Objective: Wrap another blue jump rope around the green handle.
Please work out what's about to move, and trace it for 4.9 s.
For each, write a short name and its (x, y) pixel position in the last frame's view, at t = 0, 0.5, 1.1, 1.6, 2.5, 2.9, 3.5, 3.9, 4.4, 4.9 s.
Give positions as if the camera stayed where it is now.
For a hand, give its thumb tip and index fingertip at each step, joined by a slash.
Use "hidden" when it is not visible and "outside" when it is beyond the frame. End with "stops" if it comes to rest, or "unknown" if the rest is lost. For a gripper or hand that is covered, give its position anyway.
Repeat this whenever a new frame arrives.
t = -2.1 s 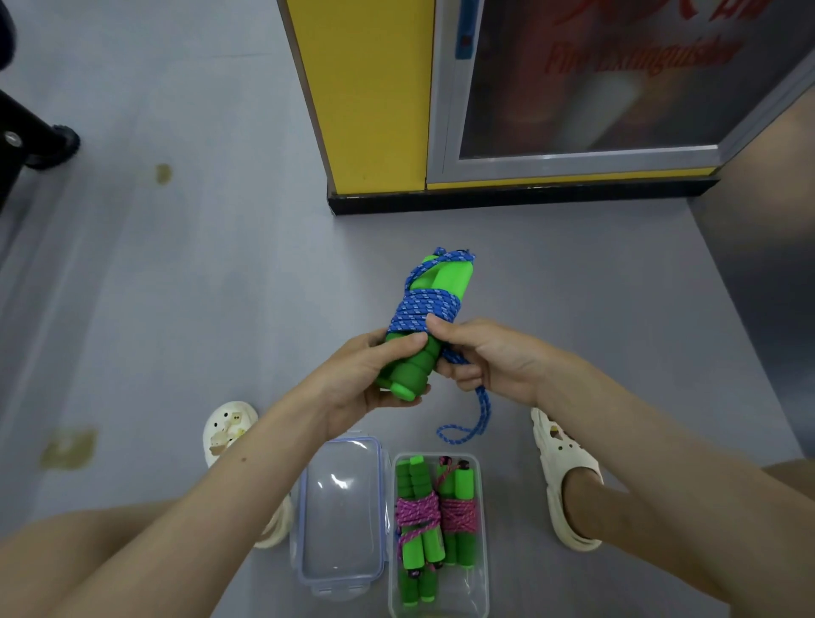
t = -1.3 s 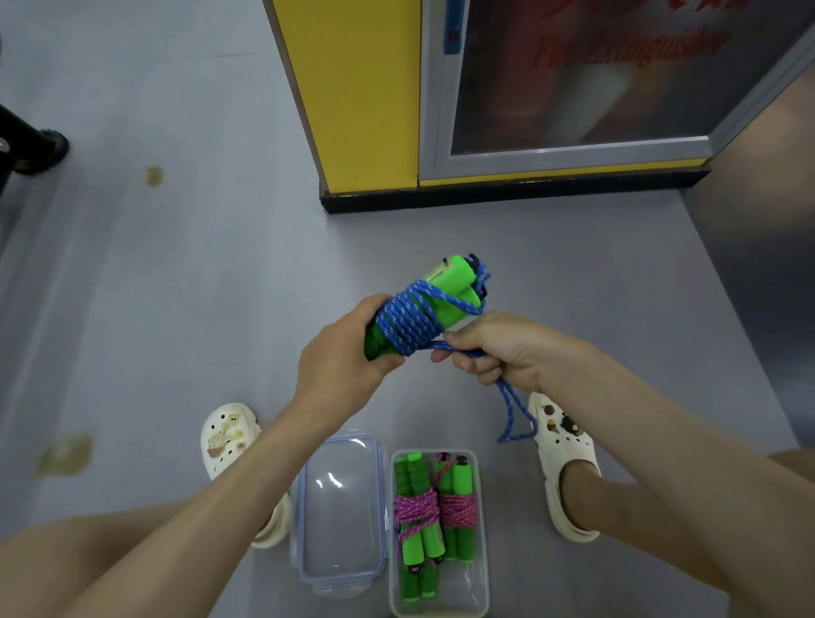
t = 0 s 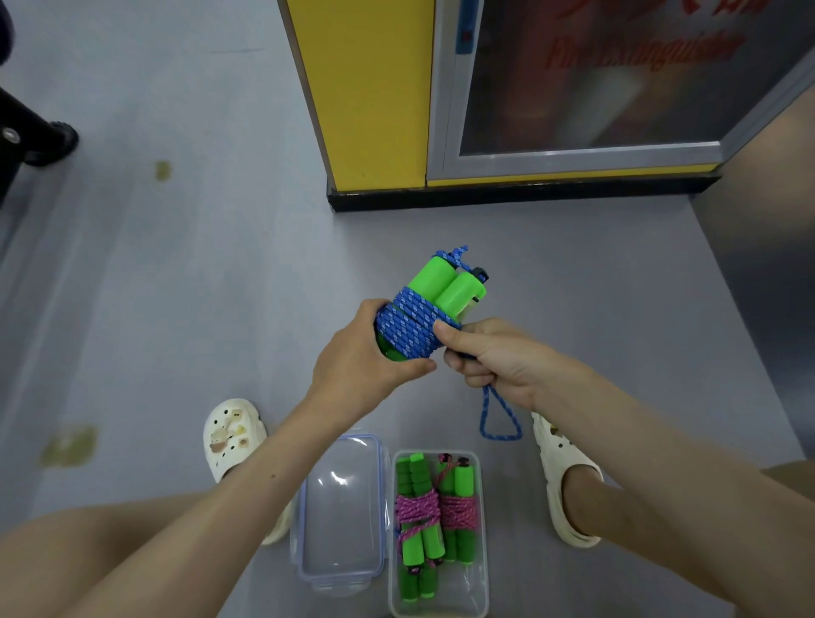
blue jump rope with green handles: (418, 319) (420, 322) (432, 329) (413, 318) (414, 331) (411, 326) (409, 338) stops
left hand: (439, 358)/(396, 300) (387, 350)/(388, 292) (437, 349)/(436, 345) (431, 356)/(396, 308) (430, 368)/(407, 334) (432, 363)/(406, 325) (444, 361)/(401, 337) (434, 359)/(401, 339) (436, 359)/(408, 341) (421, 347)/(412, 336)
right hand: (430, 326)/(445, 353) (422, 300)/(421, 344) (431, 300)/(443, 330) (436, 308)/(432, 347) (440, 335)/(441, 356) (441, 322)/(448, 323) (426, 341)/(432, 340) (423, 347)/(417, 343) (416, 344)/(424, 338) (422, 338)/(425, 324)

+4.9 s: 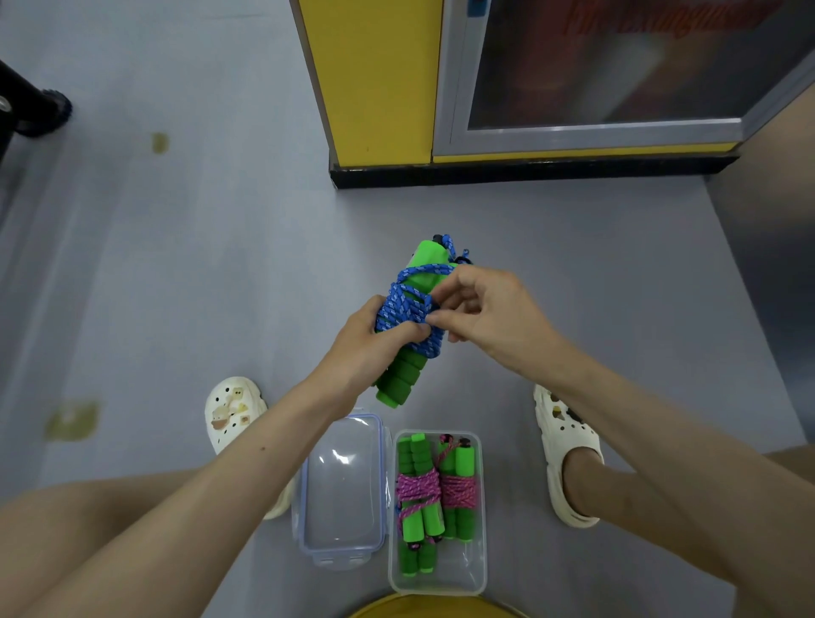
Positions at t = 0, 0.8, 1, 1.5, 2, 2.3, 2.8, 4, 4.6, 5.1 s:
blue jump rope with green handles: (411, 319) (406, 317) (408, 321) (402, 326) (406, 328) (406, 329) (404, 344) (428, 332) (433, 324) (421, 319)
left hand: (426, 326)/(417, 315) (418, 324)/(409, 318) (426, 333)/(413, 325) (422, 337)/(404, 322) (424, 338)/(409, 325) (424, 340)/(406, 328) (425, 363)/(400, 342) (447, 358)/(413, 333) (447, 347)/(415, 328) (438, 338)/(419, 315)
right hand: (428, 317)/(431, 302) (420, 313)/(414, 319) (420, 317)/(418, 309) (413, 329)/(417, 313) (410, 325)/(417, 317) (420, 308)/(431, 298) (413, 339)/(420, 340) (448, 331)/(460, 328) (454, 319)/(466, 315) (461, 304)/(435, 288)

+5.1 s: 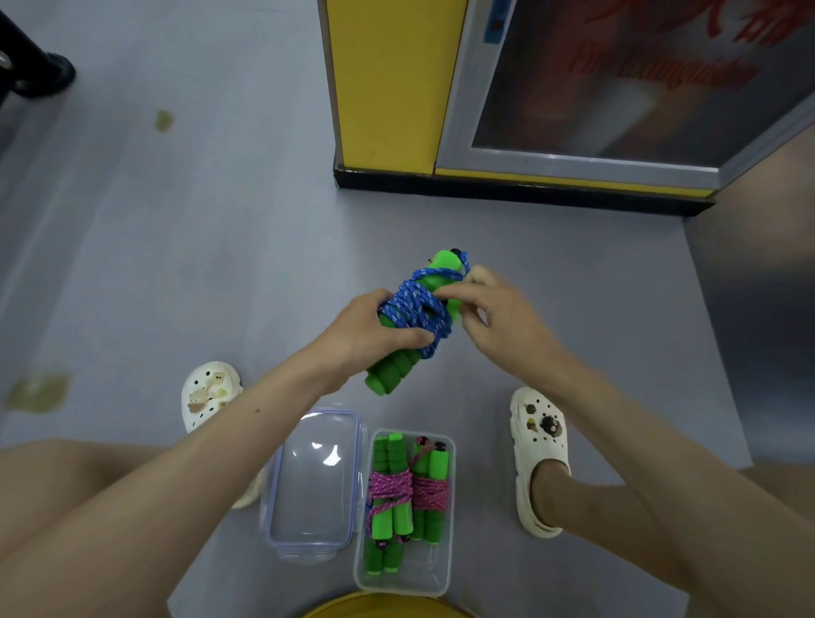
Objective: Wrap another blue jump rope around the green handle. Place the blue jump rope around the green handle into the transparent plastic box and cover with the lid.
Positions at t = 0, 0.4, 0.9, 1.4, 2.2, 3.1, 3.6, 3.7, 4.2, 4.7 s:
blue jump rope with green handles: (416, 316) (431, 345) (440, 343) (432, 344) (485, 383) (430, 494) (443, 501) (442, 495) (451, 449) (453, 464)
transparent plastic box: (406, 511) (406, 511) (406, 511) (406, 511) (406, 511) (406, 511) (406, 511) (409, 505) (420, 472) (418, 472)
left hand: (432, 335)/(415, 312) (438, 368)/(428, 342) (449, 357)/(429, 339) (447, 357)/(429, 343) (481, 359)/(467, 351) (406, 478)/(422, 457) (438, 504)/(460, 496) (433, 497)/(458, 488) (430, 449)/(439, 421) (443, 431)/(433, 410)
right hand: (456, 306)/(433, 288) (463, 352)/(467, 338) (463, 323)/(452, 318) (442, 329)/(441, 322) (464, 304)/(457, 316) (470, 456)/(474, 464) (456, 483)/(450, 487) (455, 476)/(449, 483) (463, 432)/(457, 430) (464, 498)/(469, 498)

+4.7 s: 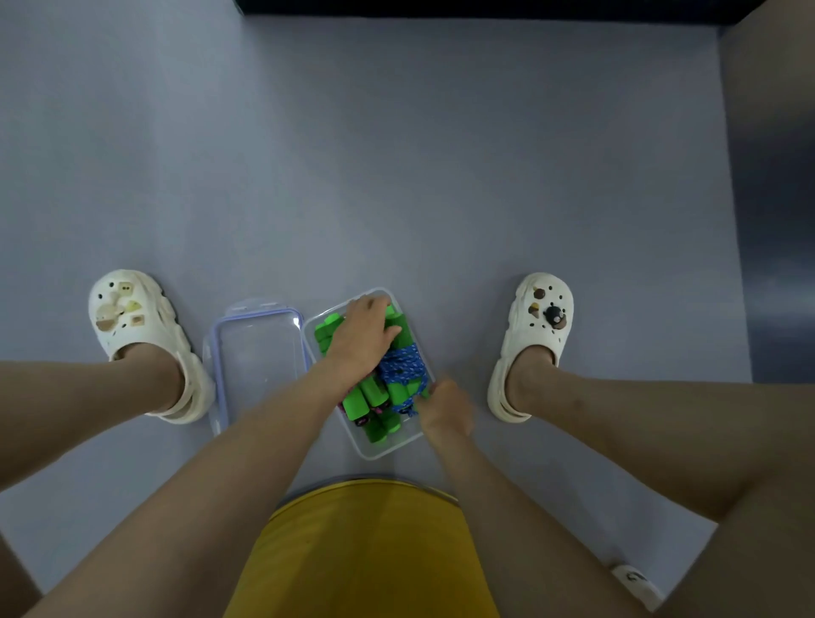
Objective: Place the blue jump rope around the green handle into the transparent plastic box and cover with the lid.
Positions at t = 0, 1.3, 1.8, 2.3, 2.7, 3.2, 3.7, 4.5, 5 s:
blue jump rope with green handles: (402, 364) (397, 369) (393, 374) (407, 367) (403, 369) (382, 354) stops
transparent plastic box: (373, 373) (366, 373) (367, 372) (367, 372) (367, 372) (379, 371) (359, 362) (361, 335) (361, 335)
clear lid with blue rim: (262, 377) (262, 377) (262, 377) (262, 377) (269, 390) (274, 377) (275, 337) (319, 327) (337, 340)
left hand: (400, 327)/(388, 304) (388, 396)/(352, 334) (368, 392)/(333, 340) (250, 396)/(194, 400) (246, 393)/(208, 408) (254, 373)/(257, 376) (247, 330)/(251, 326) (357, 352)/(338, 311) (291, 281)/(287, 288)
right hand: (428, 394)/(435, 393) (376, 380)/(370, 324) (396, 380)/(377, 326) (337, 384)/(362, 329) (337, 383)/(367, 327) (418, 343)/(413, 343) (409, 355)/(403, 364) (334, 292)/(330, 295) (358, 287)/(346, 290)

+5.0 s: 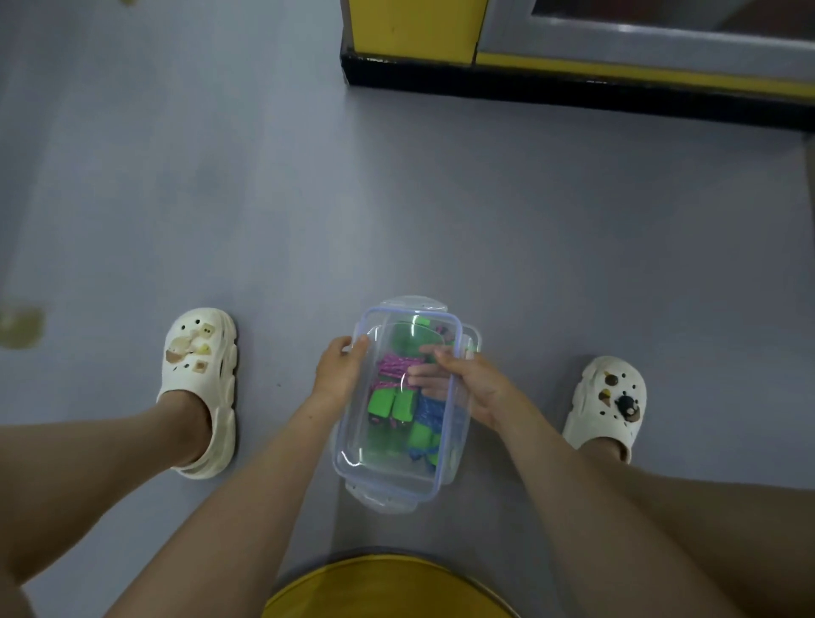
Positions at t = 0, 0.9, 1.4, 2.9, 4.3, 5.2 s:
clear lid with blue rim: (400, 401) (419, 398) stops
left hand: (363, 336)/(354, 340) (393, 324)/(386, 310) (389, 322)/(386, 311) (414, 312)/(417, 311) (358, 451)/(341, 447) (351, 438)/(355, 428)
right hand: (433, 353)/(419, 353) (481, 333)/(480, 325) (479, 336)/(480, 327) (422, 333)/(449, 317) (365, 437)/(398, 364) (370, 460)/(389, 371)

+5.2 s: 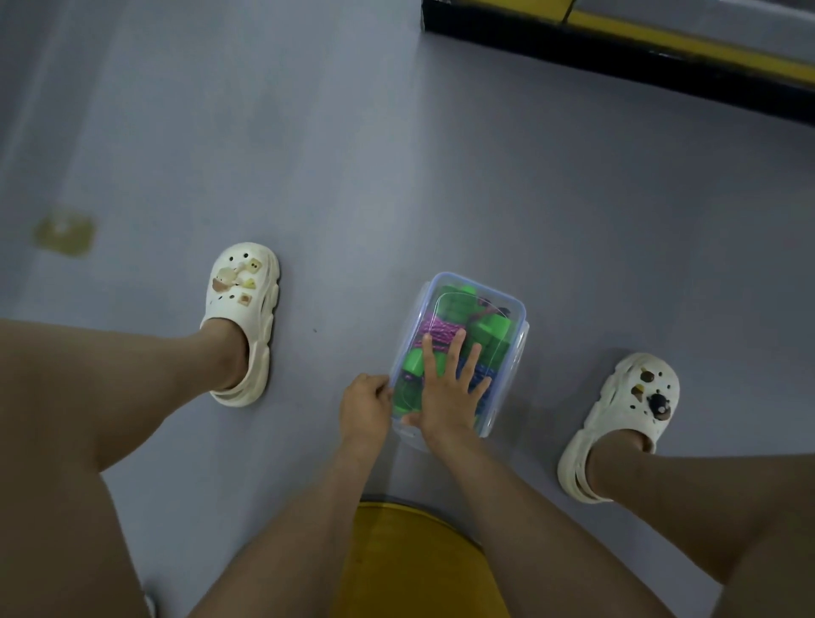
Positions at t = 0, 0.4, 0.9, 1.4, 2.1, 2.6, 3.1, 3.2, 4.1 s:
blue jump rope with green handles: (480, 372) (480, 372) (480, 372) (480, 372) (474, 377) (482, 332) stops
transparent plastic box: (458, 361) (458, 361) (458, 361) (458, 361) (456, 356) (468, 311) stops
clear lid with blue rim: (458, 359) (458, 359) (461, 359) (456, 359) (456, 355) (469, 310) stops
left hand: (382, 391)/(386, 383) (388, 386)/(384, 392) (424, 305)/(427, 317) (419, 326)/(418, 317) (392, 387)/(393, 410) (404, 372)/(406, 362) (426, 356)/(412, 370) (427, 348)/(416, 365) (415, 348)/(430, 364)
right hand: (399, 414)/(430, 333) (396, 415)/(431, 332) (400, 412)/(436, 334) (399, 410)/(436, 332) (446, 423)/(467, 430) (465, 389)/(469, 389) stops

